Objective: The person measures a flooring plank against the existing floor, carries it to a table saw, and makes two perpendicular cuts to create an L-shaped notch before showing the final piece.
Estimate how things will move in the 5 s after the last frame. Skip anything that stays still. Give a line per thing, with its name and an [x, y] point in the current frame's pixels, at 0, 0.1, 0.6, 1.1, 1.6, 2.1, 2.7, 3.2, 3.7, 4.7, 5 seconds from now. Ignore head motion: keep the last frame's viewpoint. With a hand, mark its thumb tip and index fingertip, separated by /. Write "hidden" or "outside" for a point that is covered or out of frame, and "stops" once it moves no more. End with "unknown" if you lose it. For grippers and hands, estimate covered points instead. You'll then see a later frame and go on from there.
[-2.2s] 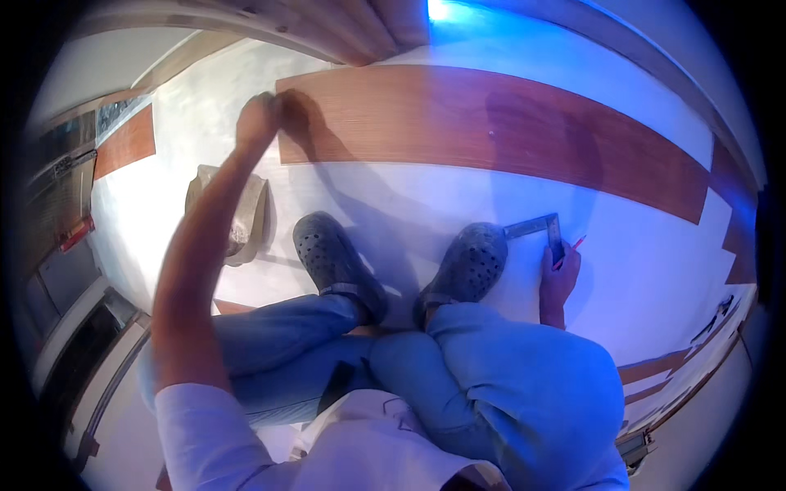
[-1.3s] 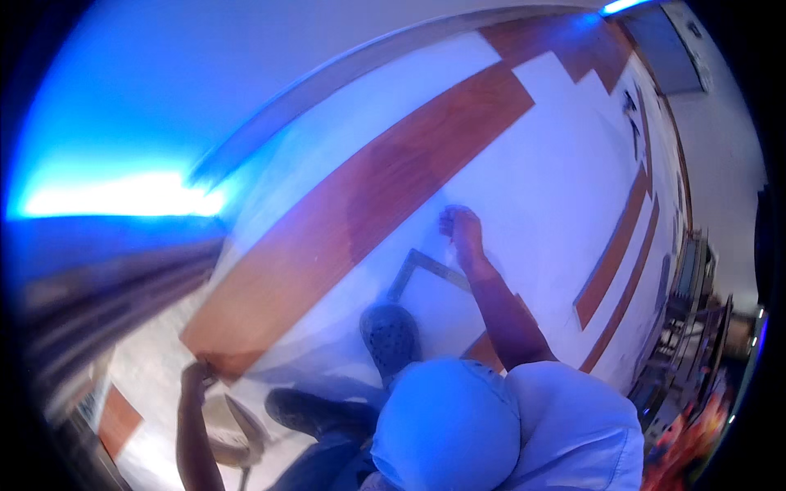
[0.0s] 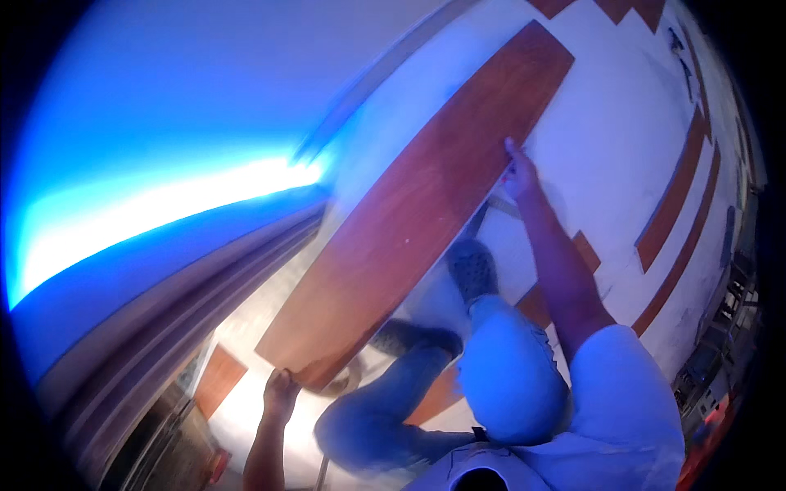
long reddish-brown flooring plank: [424, 203] [421, 218] [518, 392] outside outside [396, 430] [245, 487] [193, 461] [163, 443] [84, 446] hidden
red pencil: hidden hidden hidden [642, 454] hidden hidden outside outside outside hidden hidden
left hand: [285, 373]/[288, 377] [275, 394]/[280, 391] outside unknown
right hand: [509, 138]/[503, 140] [518, 145]/[518, 148] [675, 307]/[666, 313] [674, 423]/[663, 425] [676, 430]/[668, 430] outside outside outside outside [215, 480]/[217, 474] [158, 450]/[161, 444]

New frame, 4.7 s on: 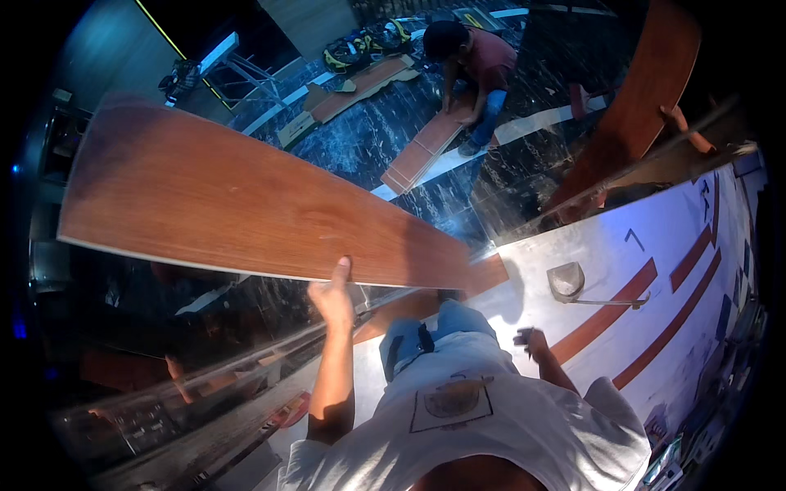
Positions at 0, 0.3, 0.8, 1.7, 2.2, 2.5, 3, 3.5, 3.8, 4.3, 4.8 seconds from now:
long reddish-brown flooring plank: [289, 221] [216, 165] [178, 90] [202, 36] [223, 15] [251, 2] outside outside outside outside outside
red pencil: hidden hidden hidden hidden [326, 74] [345, 56] outside outside outside [480, 7] [520, 25]
left hand: [345, 259]/[339, 254] [255, 205]/[245, 200] [214, 136]/[204, 136] [210, 69]/[205, 70] [219, 38]/[213, 39] [243, 18]/[238, 20] outside outside outside outside outside
right hand: [525, 330]/[518, 331] [517, 270]/[509, 273] [453, 286]/[452, 295] [353, 81]/[356, 88] [324, 74]/[325, 76] [341, 55]/[340, 60] outside outside outside outside [520, 23]/[519, 26]

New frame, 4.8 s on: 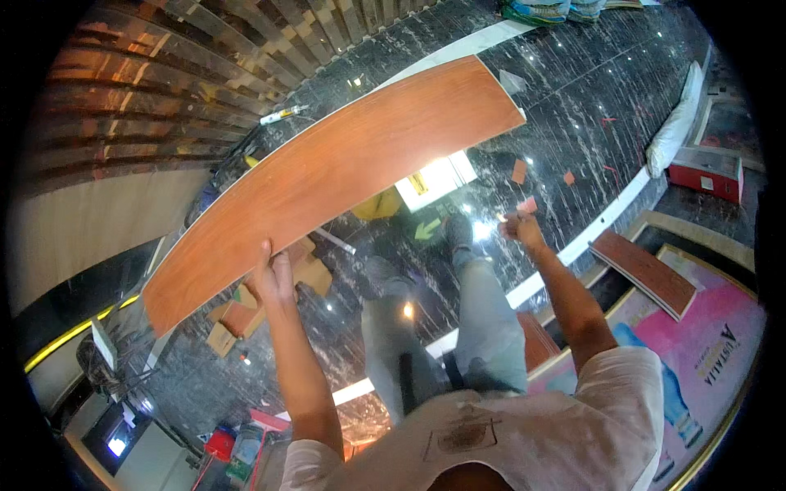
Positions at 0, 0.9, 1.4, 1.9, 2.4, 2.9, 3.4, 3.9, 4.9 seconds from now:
long reddish-brown flooring plank: [325, 176] [345, 131] [354, 136] [349, 145] [352, 147] [353, 148] [354, 151] [355, 152] [361, 160]
left hand: [266, 243]/[256, 230] [309, 180]/[299, 175] [308, 180]/[298, 175] [310, 184]/[300, 179] [313, 187]/[303, 182] [314, 187]/[303, 181] [315, 189]/[303, 183] [316, 191]/[305, 185] [321, 201]/[310, 194]
right hand: [509, 217]/[504, 218] [433, 76]/[427, 75] [440, 88]/[442, 92] [435, 97]/[446, 102] [438, 99]/[443, 104] [439, 99]/[445, 104] [439, 102]/[445, 107] [441, 104]/[448, 111] [447, 113]/[454, 120]

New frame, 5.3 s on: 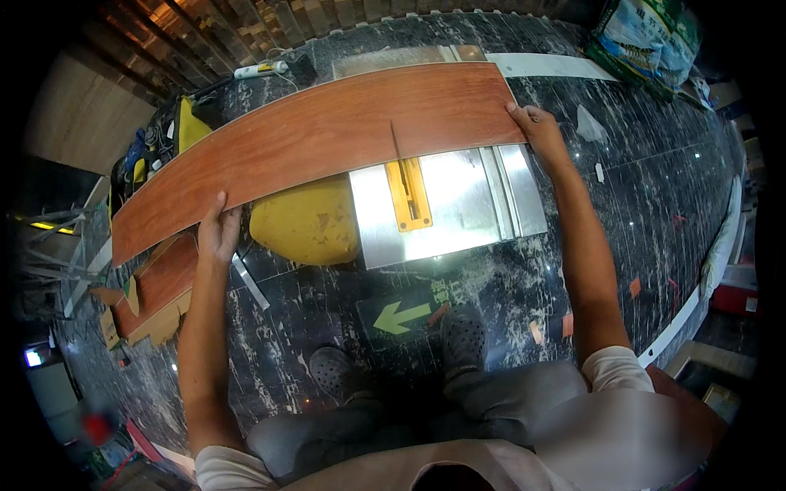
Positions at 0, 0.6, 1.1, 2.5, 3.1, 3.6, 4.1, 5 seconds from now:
long reddish-brown flooring plank: [317, 135] [321, 145] [313, 129] [274, 115] [277, 117] [278, 124] [280, 133] [281, 155]
red pencil: hidden hidden hidden hidden hidden hidden [452, 111] [475, 121]
left hand: [223, 193]/[219, 180] [224, 207]/[219, 191] [202, 190]/[201, 176] [187, 176]/[183, 168] [187, 178]/[184, 170] [185, 184]/[183, 176] [186, 194]/[184, 185] [186, 213]/[186, 203]
right hand: [509, 105]/[519, 129] [514, 116]/[521, 139] [516, 91]/[525, 111] [442, 69]/[457, 81] [447, 78]/[458, 86] [450, 88]/[462, 93] [455, 97]/[465, 108] [459, 116]/[473, 130]

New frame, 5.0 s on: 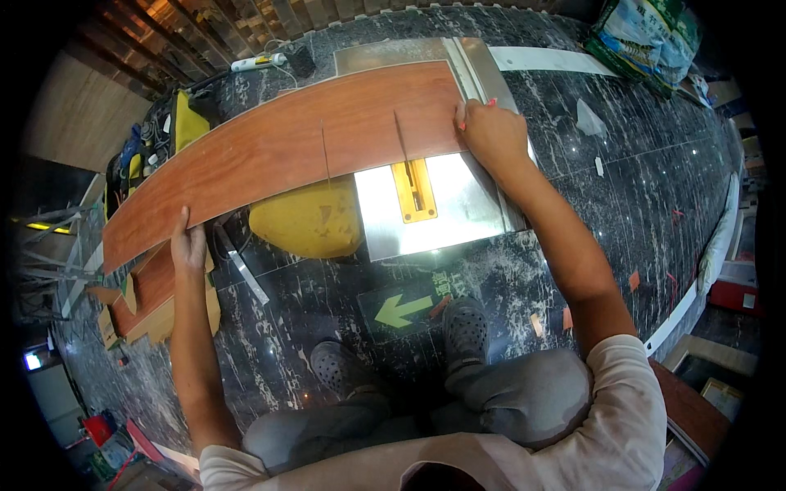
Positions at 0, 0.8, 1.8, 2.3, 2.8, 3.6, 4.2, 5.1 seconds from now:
long reddish-brown flooring plank: [280, 147] [280, 153] [183, 62] [166, 2] hidden [456, 190] [405, 221] [523, 112]
red pencil: [476, 113] [480, 121] hidden hidden [694, 216] [383, 400] hidden hidden
steel table saw with yellow dust bag: [440, 182] [440, 182] [435, 171] [484, 182] [610, 244] stops
right hand: [461, 108]/[475, 122] [464, 115]/[479, 128] [486, 84]/[481, 103] [570, 195]/[546, 206] [702, 151]/[665, 132] [385, 376]/[386, 386] [382, 350]/[379, 361] [423, 208]/[433, 210]

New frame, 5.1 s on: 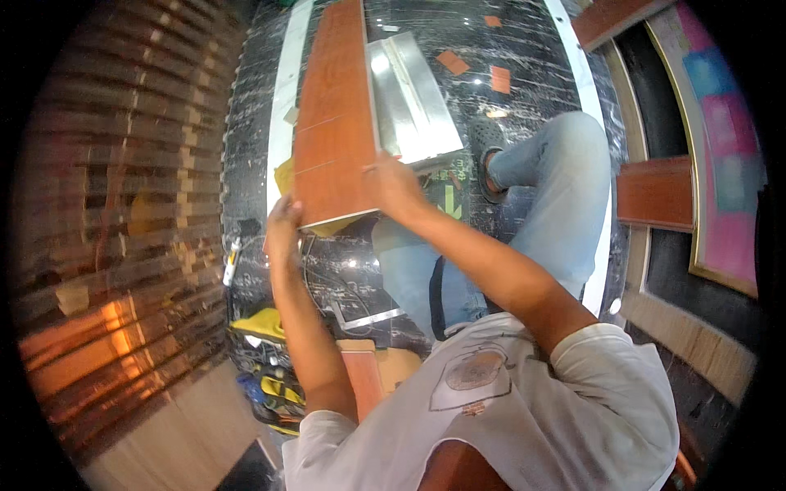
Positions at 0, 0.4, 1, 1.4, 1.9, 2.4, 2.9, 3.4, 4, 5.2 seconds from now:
long reddish-brown flooring plank: [334, 104] [326, 84] [341, 86] [337, 83] [342, 88] [344, 94] stops
red pencil: hidden [471, 104] [470, 128] hidden hidden hidden hidden hidden hidden hidden
steel table saw with yellow dust bag: [411, 101] [398, 110] [403, 112] [394, 98] stops
left hand: [298, 202]/[299, 190] [269, 168]/[277, 158] [310, 162]/[313, 155] [316, 152]/[314, 143] [330, 151]/[318, 141] [332, 155]/[321, 146] stops
right hand: [369, 170]/[373, 165] [436, 111]/[448, 106] [440, 134]/[457, 128] [380, 122]/[393, 115] [385, 123]/[389, 109] [388, 127]/[392, 114] stops

